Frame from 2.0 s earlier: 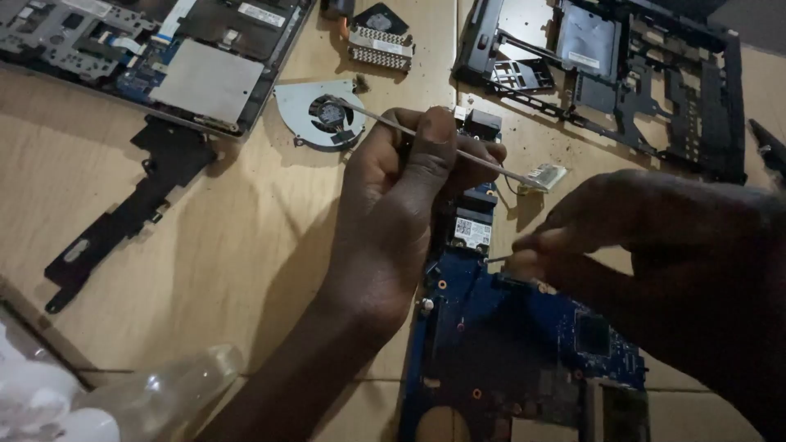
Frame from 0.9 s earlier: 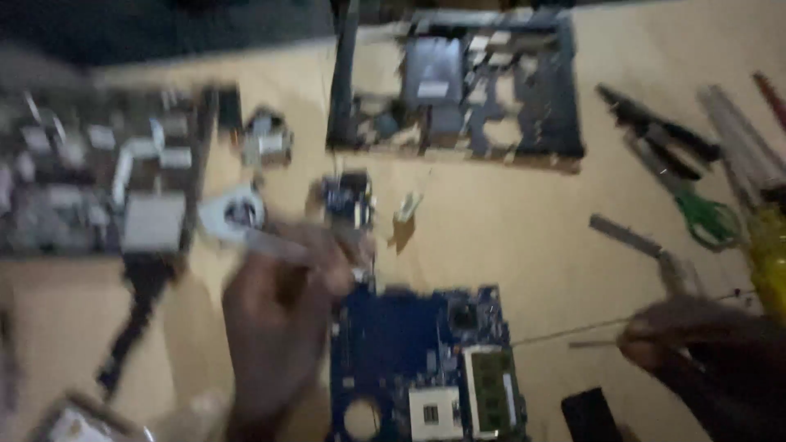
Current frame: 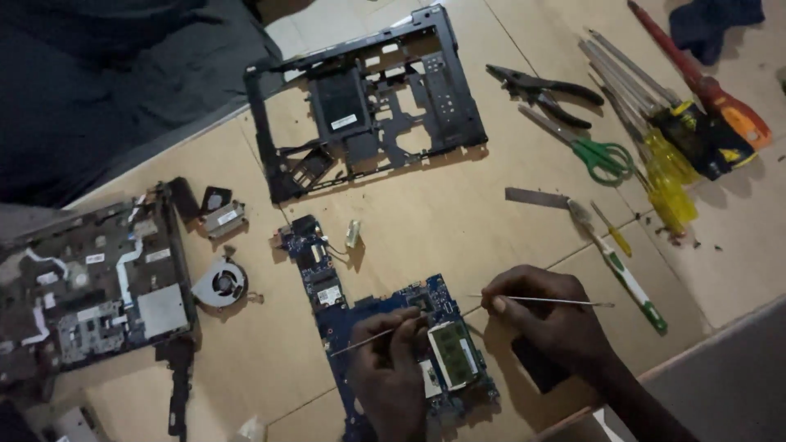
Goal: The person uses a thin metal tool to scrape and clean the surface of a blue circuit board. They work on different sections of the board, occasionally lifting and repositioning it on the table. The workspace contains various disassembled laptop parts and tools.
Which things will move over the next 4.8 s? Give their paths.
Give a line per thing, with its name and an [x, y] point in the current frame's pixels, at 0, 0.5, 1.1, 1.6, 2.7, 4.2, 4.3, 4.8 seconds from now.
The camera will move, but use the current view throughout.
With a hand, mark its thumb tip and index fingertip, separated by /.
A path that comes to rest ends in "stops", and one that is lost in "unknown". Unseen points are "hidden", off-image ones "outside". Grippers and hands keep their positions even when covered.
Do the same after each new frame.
thin metal rod tool: [378, 335] [386, 329] [397, 332] stops
thin pointed metal tool: [540, 300] [530, 315] [502, 324] [510, 310] [528, 299] [536, 312] [528, 315] [516, 315]
left hand: [407, 321]/[404, 318] [418, 318]/[418, 318] [424, 324]/[429, 312] [428, 335]/[428, 318] [418, 321]/[431, 316] [428, 325]/[431, 315] [433, 327]/[431, 314] [423, 328]/[430, 314]
right hand: [495, 298]/[485, 299] [489, 312]/[478, 310] [457, 322]/[463, 317] [478, 309]/[468, 309] [479, 305]/[474, 309] [485, 321]/[477, 313] [468, 321]/[470, 313] [470, 313]/[470, 311]

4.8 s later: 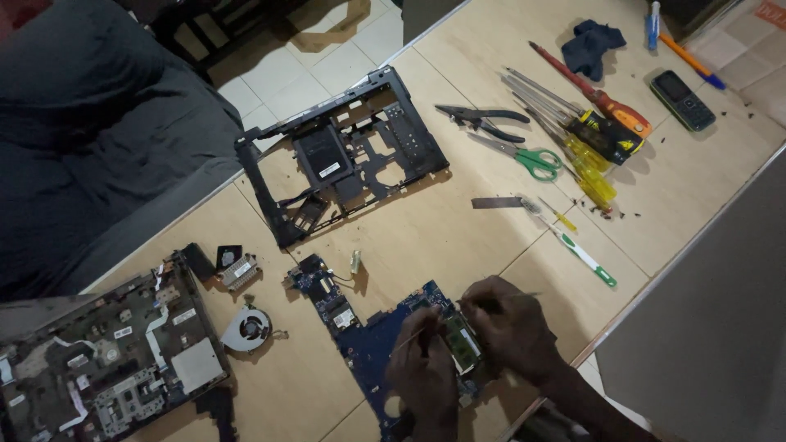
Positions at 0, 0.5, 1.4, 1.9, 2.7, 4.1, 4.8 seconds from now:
thin metal rod tool: [415, 335] [412, 334] [395, 329] stops
thin pointed metal tool: [501, 298] [495, 301] [490, 281] [489, 286] [482, 291] [485, 276] [486, 277]
left hand: [432, 324]/[436, 312] [434, 323]/[432, 311] [421, 312]/[422, 306] stops
right hand: [466, 304]/[466, 303] [465, 307]/[460, 303] [454, 293]/[452, 293] [459, 299]/[454, 297] [459, 311]/[457, 310] [458, 292]/[453, 289] [457, 296]/[456, 298]

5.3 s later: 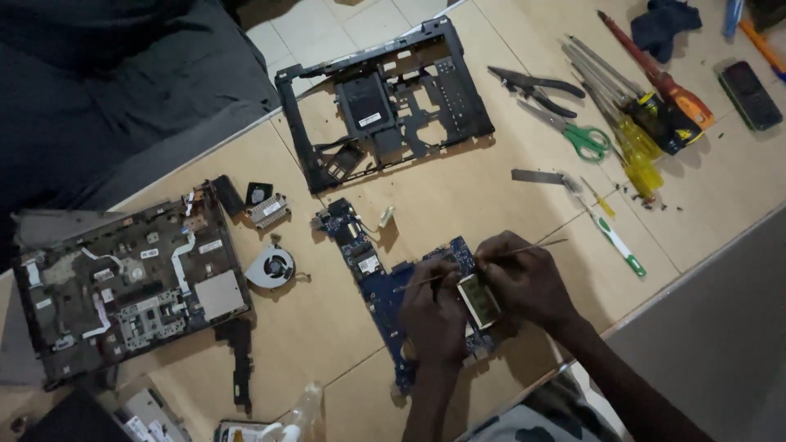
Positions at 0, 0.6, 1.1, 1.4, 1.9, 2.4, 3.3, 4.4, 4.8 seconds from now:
thin metal rod tool: [422, 282] [422, 281] [406, 283] [404, 282] [396, 284] stops
thin pointed metal tool: [518, 250] [518, 246] [512, 246] [510, 247] [509, 242] [507, 239] [496, 234] [496, 241] [499, 231]
left hand: [448, 274]/[454, 271] [449, 272]/[453, 267] [430, 273]/[437, 269] [430, 273]/[435, 268] [423, 271]/[425, 267] stops
right hand: [484, 263]/[480, 260] [484, 258]/[478, 257] [476, 259]/[469, 252] [474, 261]/[470, 257] [471, 255]/[466, 249] [473, 255]/[467, 251] [462, 254]/[457, 251] [457, 257]/[453, 248] [465, 249]/[458, 247]

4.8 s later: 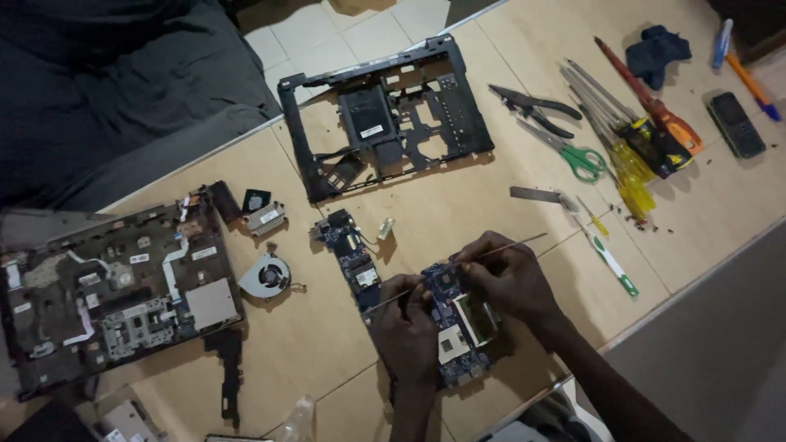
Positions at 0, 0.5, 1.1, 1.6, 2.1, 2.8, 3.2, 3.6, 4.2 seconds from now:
thin pointed metal tool: [499, 249] [492, 256] [488, 264] [485, 264] stops
right hand: [464, 266]/[457, 263] [455, 270]/[452, 266] [450, 273]/[447, 263] [448, 272]/[444, 265] stops

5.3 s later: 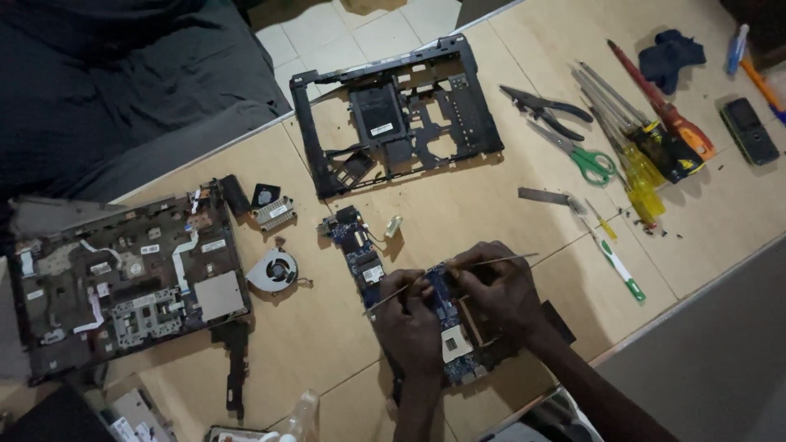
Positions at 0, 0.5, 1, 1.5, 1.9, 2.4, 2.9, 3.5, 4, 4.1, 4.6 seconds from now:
blue laptop motherboard: [415, 304] [415, 304] [415, 304] [415, 304] [415, 304] [415, 304] [415, 304] [420, 312] [431, 309] [435, 306] [490, 308]
thin metal rod tool: [394, 295] [391, 292] [402, 292] [403, 289] [403, 290] [371, 342] [325, 357] [332, 355] [345, 347] [333, 347] [318, 319]
thin pointed metal tool: [490, 260] [527, 253] [522, 254] [512, 260] [509, 262] [529, 266] [555, 266] [522, 304] [531, 295] [536, 286] [563, 228]
left hand: [414, 282]/[417, 275] [421, 280]/[421, 278] [428, 276]/[429, 275] [430, 277]/[432, 278] [425, 280]/[427, 281] [408, 316]/[410, 319] [346, 376]/[356, 362] [363, 372]/[364, 361] [374, 364]/[379, 355] [360, 367]/[366, 355] [342, 329]/[339, 321]
right hand: [455, 272]/[450, 265] [484, 262]/[483, 260] [478, 260]/[482, 257] [471, 267]/[476, 262] [468, 272]/[473, 268] [485, 271]/[490, 270] [521, 270]/[516, 265] [487, 284]/[484, 279] [498, 267]/[497, 294] [501, 265]/[497, 287] [520, 233]/[509, 252]

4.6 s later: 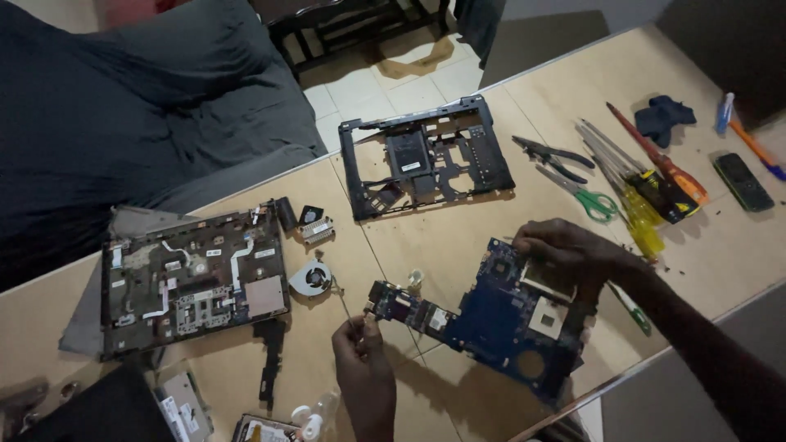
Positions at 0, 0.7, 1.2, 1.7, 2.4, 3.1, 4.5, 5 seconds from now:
blue laptop motherboard: [497, 317] [480, 296] [474, 289] [478, 290] stops
thin metal rod tool: [348, 314] [369, 341] [370, 356] [426, 321] [496, 305] [514, 318] [512, 328] [510, 335]
thin pointed metal tool: [559, 246] [505, 242] [538, 217] [631, 325] [621, 336] [592, 345] stops
left hand: [368, 322]/[364, 320] [384, 361]/[373, 365] [402, 355]/[401, 353] [432, 335]/[444, 327] [520, 307]/[531, 300] [529, 317]/[543, 314] [531, 322]/[538, 323] [532, 327]/[539, 329]
right hand: [522, 247]/[514, 267] [464, 230]/[464, 228] [523, 202]/[493, 183] [598, 314]/[590, 320] [592, 313]/[598, 319] [562, 320]/[572, 318] stops

